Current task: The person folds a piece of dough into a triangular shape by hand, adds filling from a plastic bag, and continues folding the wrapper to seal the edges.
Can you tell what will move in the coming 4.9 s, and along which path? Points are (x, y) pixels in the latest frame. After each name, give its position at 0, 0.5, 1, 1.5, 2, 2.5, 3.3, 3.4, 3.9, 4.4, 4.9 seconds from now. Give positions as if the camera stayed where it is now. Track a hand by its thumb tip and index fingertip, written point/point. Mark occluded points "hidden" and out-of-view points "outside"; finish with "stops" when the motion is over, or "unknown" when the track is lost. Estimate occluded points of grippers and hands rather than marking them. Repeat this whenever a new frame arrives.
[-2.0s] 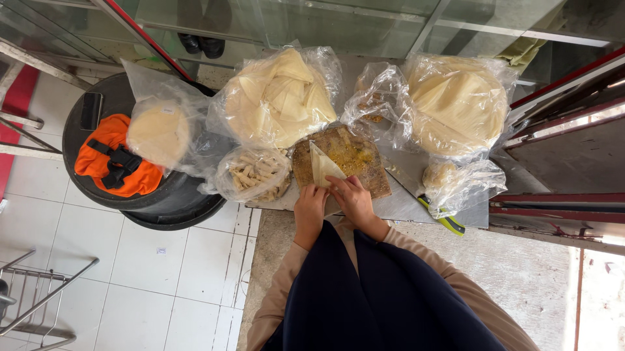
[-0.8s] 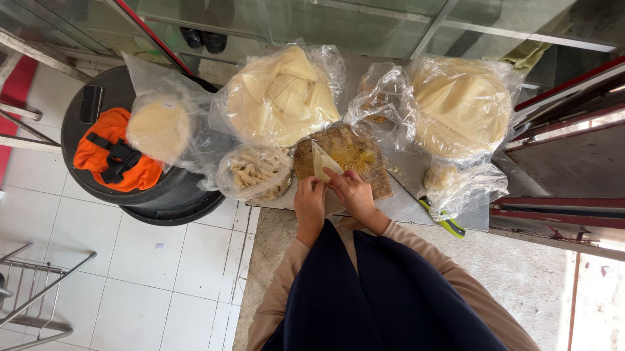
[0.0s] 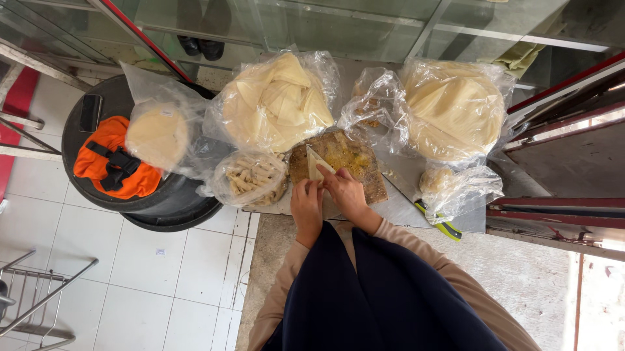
triangular dough wrapper: (324, 183) (326, 188) (327, 194) (328, 198) (328, 200) (327, 199) (329, 200) stops
right hand: (325, 185)/(319, 164) (323, 182)/(318, 164) (321, 179)/(316, 161) (321, 167)/(319, 153) (324, 171)/(317, 156) (323, 167)/(321, 147) (372, 136)/(367, 133) (371, 121)/(370, 115) (358, 112)/(354, 107) (366, 107)/(366, 101) (351, 154)/(347, 154)

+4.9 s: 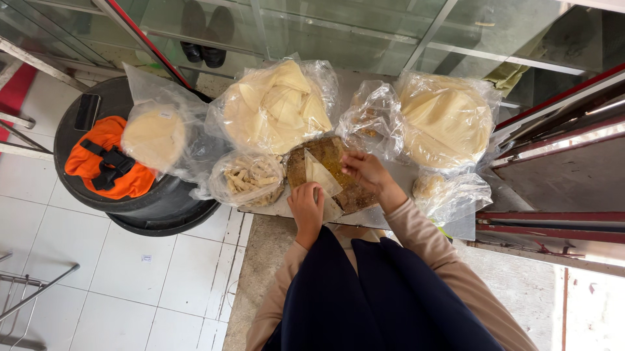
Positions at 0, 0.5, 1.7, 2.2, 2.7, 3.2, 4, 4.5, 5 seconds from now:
pinch of brown filling: (344, 166) (325, 184) (320, 198) stops
left hand: (322, 190)/(319, 186) (317, 178)/(311, 175) (314, 206)/(308, 201) (312, 205)/(306, 200) (310, 204)/(304, 200) (310, 205)/(304, 200) (315, 208)/(308, 200) stops
right hand: (347, 157)/(343, 157) (325, 186)/(324, 183) (325, 196)/(322, 193) (338, 174)/(333, 171) (371, 130)/(371, 125) (361, 148)/(358, 132) (326, 219)/(330, 194) (331, 216)/(338, 194) (336, 211)/(342, 198)

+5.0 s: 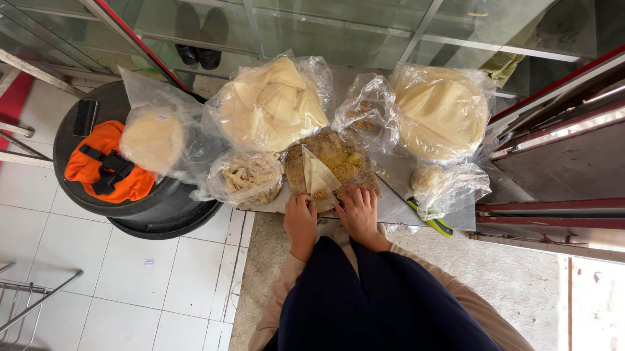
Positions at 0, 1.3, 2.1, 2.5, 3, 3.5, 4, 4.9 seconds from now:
right hand: (336, 205)/(341, 193) (330, 208)/(330, 200) (328, 210)/(325, 199) (328, 213)/(323, 201) (326, 194)/(316, 184) (326, 199)/(318, 189) (321, 198)/(320, 192) (330, 206)/(332, 204)

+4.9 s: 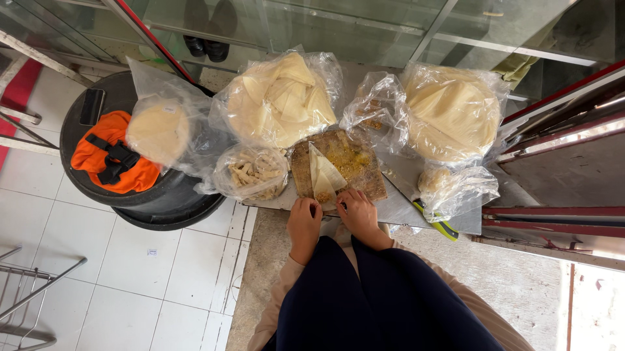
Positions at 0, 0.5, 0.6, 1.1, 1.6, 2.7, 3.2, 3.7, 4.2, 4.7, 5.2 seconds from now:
left hand: (319, 205)/(315, 205) (324, 208)/(319, 206) (325, 208)/(320, 205) (323, 214)/(320, 202) (326, 208)/(322, 204) (326, 203)/(324, 199) (324, 200)/(322, 197) (324, 201)/(320, 200) (325, 201)/(322, 200) (324, 197)/(320, 196) (322, 197)/(318, 193)
right hand: (338, 204)/(340, 201) (334, 204)/(333, 194) (331, 206)/(330, 195) (334, 211)/(327, 201) (333, 199)/(333, 193) (331, 204)/(330, 194) (329, 196)/(331, 194) (329, 200)/(330, 197) (334, 192)/(329, 189) (326, 193)/(327, 191) (324, 195)/(325, 190)

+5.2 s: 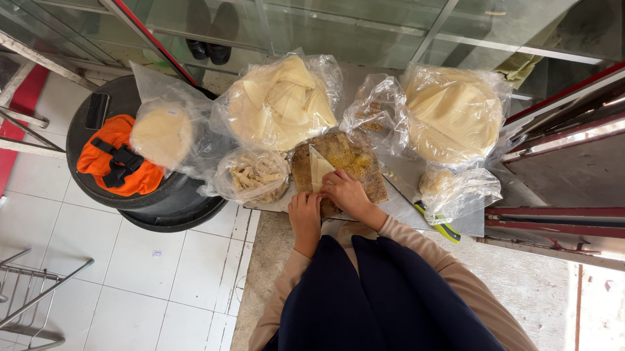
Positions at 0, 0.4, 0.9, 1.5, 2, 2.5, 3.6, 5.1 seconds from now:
triangular dough wrapper: (319, 190) (318, 190) (318, 190) (317, 189) (316, 187) (316, 185) (313, 182) (252, 189)
left hand: (320, 198)/(317, 194) (319, 197)/(316, 194) (320, 197)/(315, 194) (320, 196)/(317, 194) (320, 194)/(315, 191) (319, 193)/(315, 188) (315, 189)/(312, 182) (263, 192)/(260, 188)
right hand: (322, 196)/(323, 191) (321, 195)/(322, 191) (322, 198)/(323, 193) (324, 193)/(324, 190) (322, 193)/(323, 188) (322, 191)/(323, 187) (320, 186)/(319, 181) (368, 158)/(366, 154)

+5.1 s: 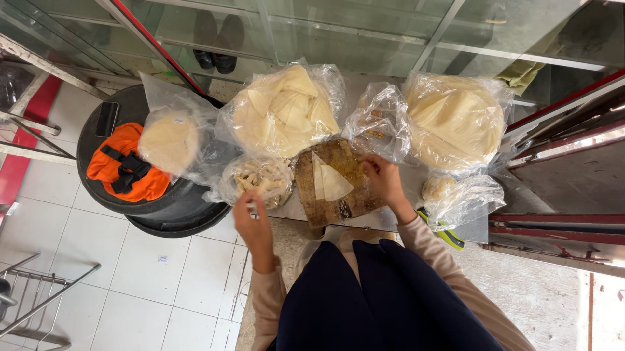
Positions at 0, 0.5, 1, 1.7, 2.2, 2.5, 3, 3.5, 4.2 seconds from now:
triangular dough wrapper: (330, 181) (330, 181) (318, 180) (314, 177) (316, 180) (321, 184) stops
left hand: (261, 197)/(258, 193) (267, 193)/(260, 187) (331, 202)/(328, 199) (327, 195)/(325, 194) (329, 205)/(327, 202) (328, 210)/(324, 204) (325, 207)/(314, 203) stops
right hand: (365, 163)/(363, 159) (363, 125)/(357, 116) (359, 122)/(358, 115) (363, 123)/(358, 120) (367, 117)/(365, 111) (377, 119)/(374, 114) (376, 127)/(376, 123) (328, 186)/(328, 184) (330, 188)/(335, 187)

